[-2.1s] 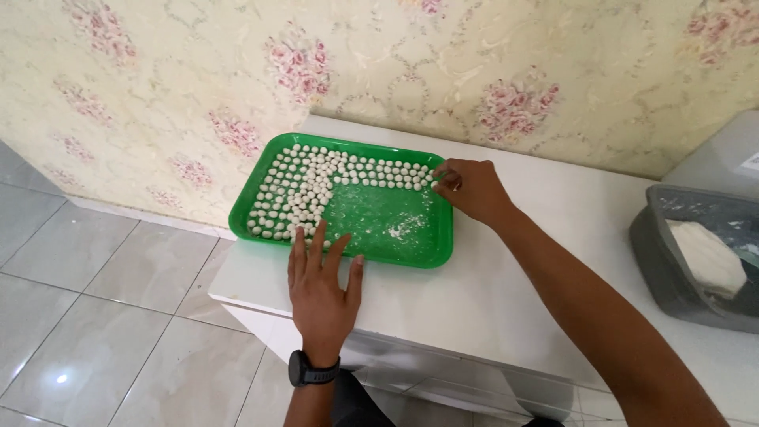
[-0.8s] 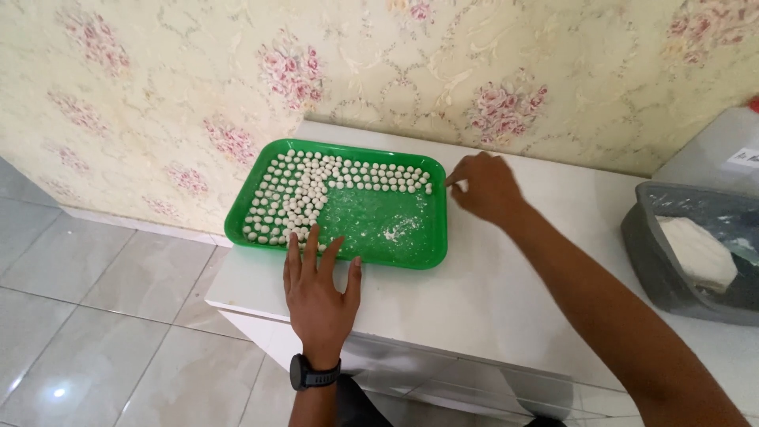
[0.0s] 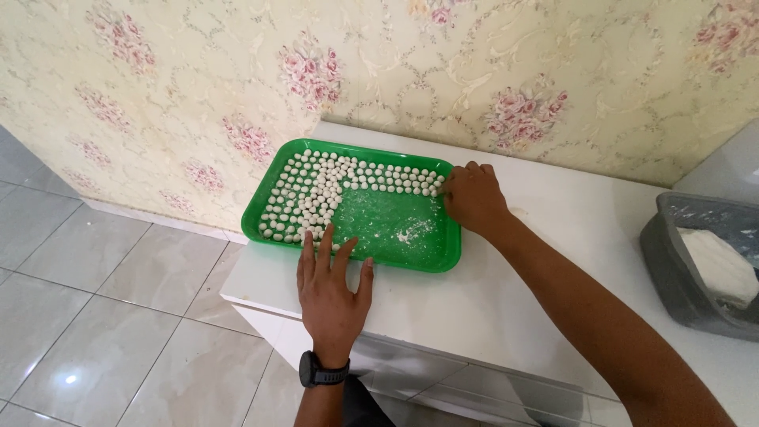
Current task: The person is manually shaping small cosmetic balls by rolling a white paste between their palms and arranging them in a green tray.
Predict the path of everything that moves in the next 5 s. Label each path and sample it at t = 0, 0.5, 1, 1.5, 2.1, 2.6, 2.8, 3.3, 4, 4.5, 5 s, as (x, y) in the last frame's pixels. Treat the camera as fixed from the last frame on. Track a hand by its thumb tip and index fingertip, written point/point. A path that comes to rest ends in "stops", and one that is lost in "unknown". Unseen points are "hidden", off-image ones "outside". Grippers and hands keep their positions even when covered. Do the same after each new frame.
small white paste ball: hidden hidden hidden hidden hidden hidden hidden (526, 215) (519, 326) hidden hidden
left hand: (368, 260)/(356, 241) (368, 262)/(356, 241) (368, 261)/(356, 240) (373, 263)/(359, 242) (374, 262)/(361, 242) (374, 263)/(360, 242) (376, 268)/(372, 243) (397, 278)/(389, 253) (488, 291)/(530, 275) (485, 303)/(540, 286) (498, 319)/(565, 307)
right hand: (448, 193)/(441, 191) (449, 191)/(444, 190) (510, 178)/(502, 172) (527, 219)/(527, 215) (528, 217)/(526, 215) (559, 205)/(542, 203) (569, 197)/(546, 194) (526, 216)/(523, 214) (535, 368)/(517, 330) (517, 403)/(512, 348) (536, 410)/(541, 353)

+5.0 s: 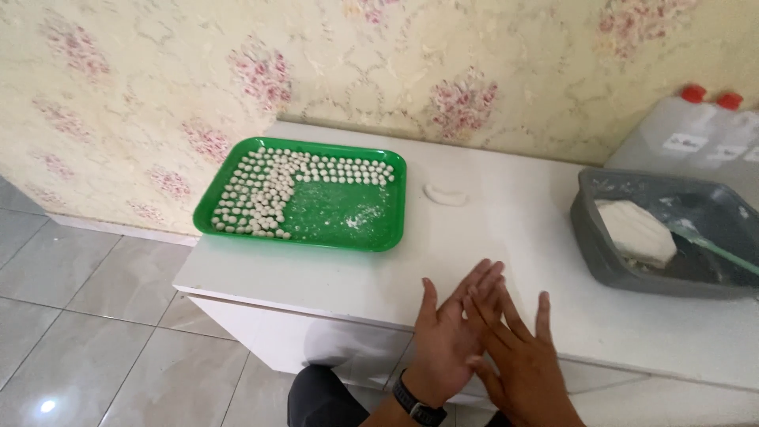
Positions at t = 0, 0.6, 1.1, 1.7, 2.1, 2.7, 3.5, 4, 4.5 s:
small white paste ball: hidden hidden (486, 281) (490, 245) hidden hidden (496, 252) (420, 186) (393, 178)
left hand: (428, 276)/(488, 263) (427, 279)/(484, 257) (387, 266)/(409, 239) (338, 239)/(329, 217) (332, 234)/(327, 216) (334, 234)/(327, 216) (322, 235)/(319, 211) (316, 232)/(315, 211) (315, 230)/(298, 205)
right hand: (465, 355)/(466, 303) (461, 357)/(454, 307) (487, 285)/(487, 272) (506, 195)/(497, 191) (473, 244)/(480, 209) (479, 245)/(486, 210) (503, 256)/(496, 245) (420, 191)/(417, 180) (395, 180)/(395, 175)

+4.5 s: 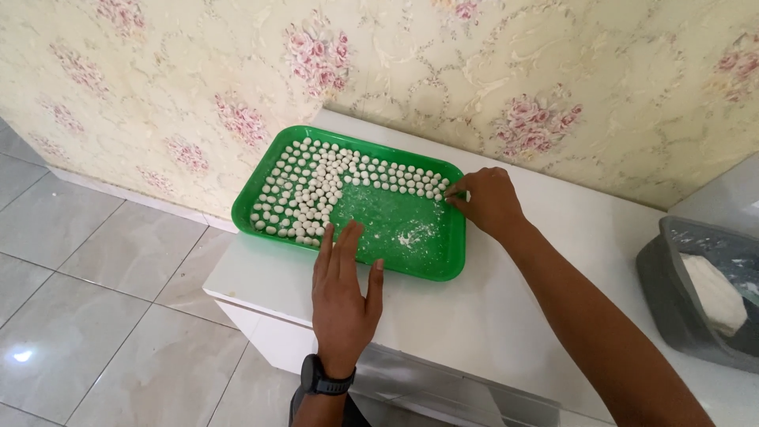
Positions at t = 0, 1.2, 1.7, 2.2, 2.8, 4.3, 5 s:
small white paste ball: hidden hidden hidden hidden (528, 222) (521, 368) hidden
left hand: (376, 261)/(360, 228) (376, 263)/(352, 224) (383, 263)/(358, 224) (400, 271)/(392, 236) (397, 269)/(392, 236) (504, 309)/(542, 297) (502, 314)/(544, 300)
right hand: (447, 201)/(447, 195) (458, 180)/(455, 186) (541, 230)/(535, 218) (533, 227)/(529, 228) (535, 225)/(529, 222) (548, 398)/(557, 360) (532, 422)/(526, 375)

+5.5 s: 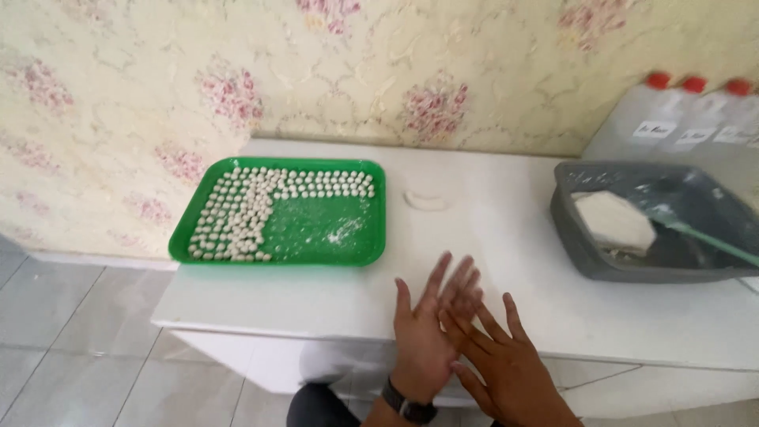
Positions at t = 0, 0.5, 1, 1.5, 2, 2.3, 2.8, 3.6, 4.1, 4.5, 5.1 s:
small white paste ball: hidden hidden hidden (475, 259) (474, 257) (474, 255) (474, 253) (367, 207) (284, 197) (278, 199) (277, 198)
left hand: (399, 276)/(449, 254) (387, 273)/(443, 244) (400, 280)/(456, 250) (288, 270)/(283, 247) (282, 263)/(273, 243) (281, 261)/(277, 243) (275, 263)/(268, 243) (207, 245)/(191, 235) (208, 244)/(195, 237) (210, 244)/(195, 238) (214, 246)/(197, 241)
right hand: (451, 364)/(442, 317) (456, 398)/(435, 345) (451, 347)/(443, 310) (479, 266)/(475, 254) (459, 215)/(476, 193) (471, 242)/(483, 208) (494, 230)/(488, 214) (366, 209)/(371, 204) (286, 200)/(283, 196) stops

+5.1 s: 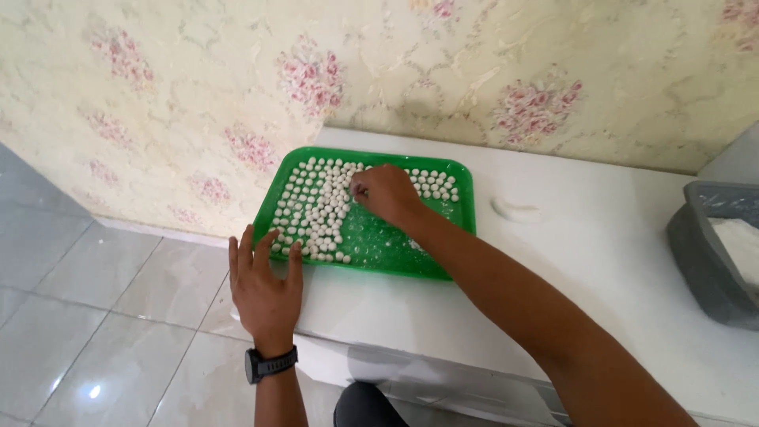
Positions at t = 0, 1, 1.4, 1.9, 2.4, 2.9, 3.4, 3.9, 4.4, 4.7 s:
small white paste ball: hidden hidden hidden (549, 207) (554, 211) (572, 207) (543, 363) hidden hidden hidden
left hand: (296, 244)/(278, 236) (307, 251)/(283, 234) (304, 250)/(289, 235) (304, 251)/(290, 237) (303, 252)/(291, 238) (386, 289)/(388, 263) (509, 312)/(555, 294) (514, 332)/(569, 306) (517, 327)/(579, 311) (527, 327)/(604, 322)
right hand: (359, 198)/(357, 194) (546, 220)/(540, 213) (544, 217)/(542, 215) (564, 209)/(550, 207) (563, 205)/(554, 206) (590, 202)/(575, 191) (569, 397)/(551, 371) outside/(556, 377) outside/(539, 392) outside/(535, 375)

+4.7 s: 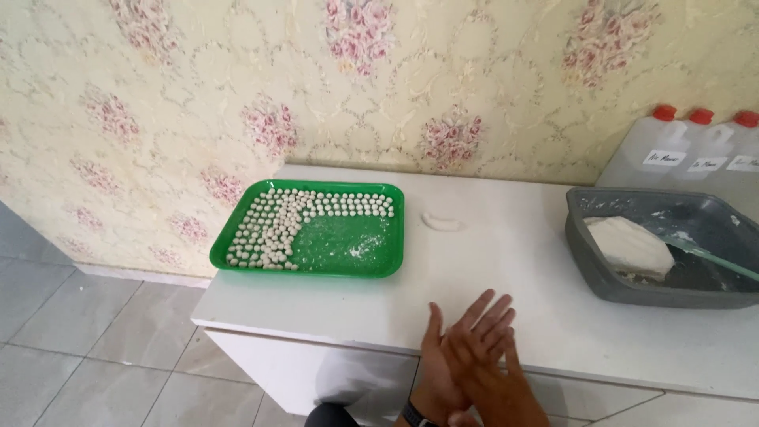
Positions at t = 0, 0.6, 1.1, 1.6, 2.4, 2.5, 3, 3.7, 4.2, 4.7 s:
small white paste ball: hidden hidden (457, 340) (490, 283) hidden hidden hidden (494, 283) (489, 281) (336, 214)
left hand: (434, 302)/(493, 293) (420, 297)/(483, 283) (409, 293)/(462, 269) (321, 270)/(304, 243) (301, 266)/(274, 239) (300, 266)/(276, 239) (301, 265)/(279, 237) (256, 248)/(227, 229) (231, 251)/(209, 240) (232, 247)/(224, 241)
right hand: (454, 419)/(446, 345) (450, 390)/(450, 332) (465, 347)/(461, 330) (497, 285)/(483, 269) (435, 274)/(440, 235) (440, 292)/(439, 248) (458, 296)/(459, 252) (520, 271)/(517, 251) (487, 281)/(488, 275) (336, 220)/(335, 211)

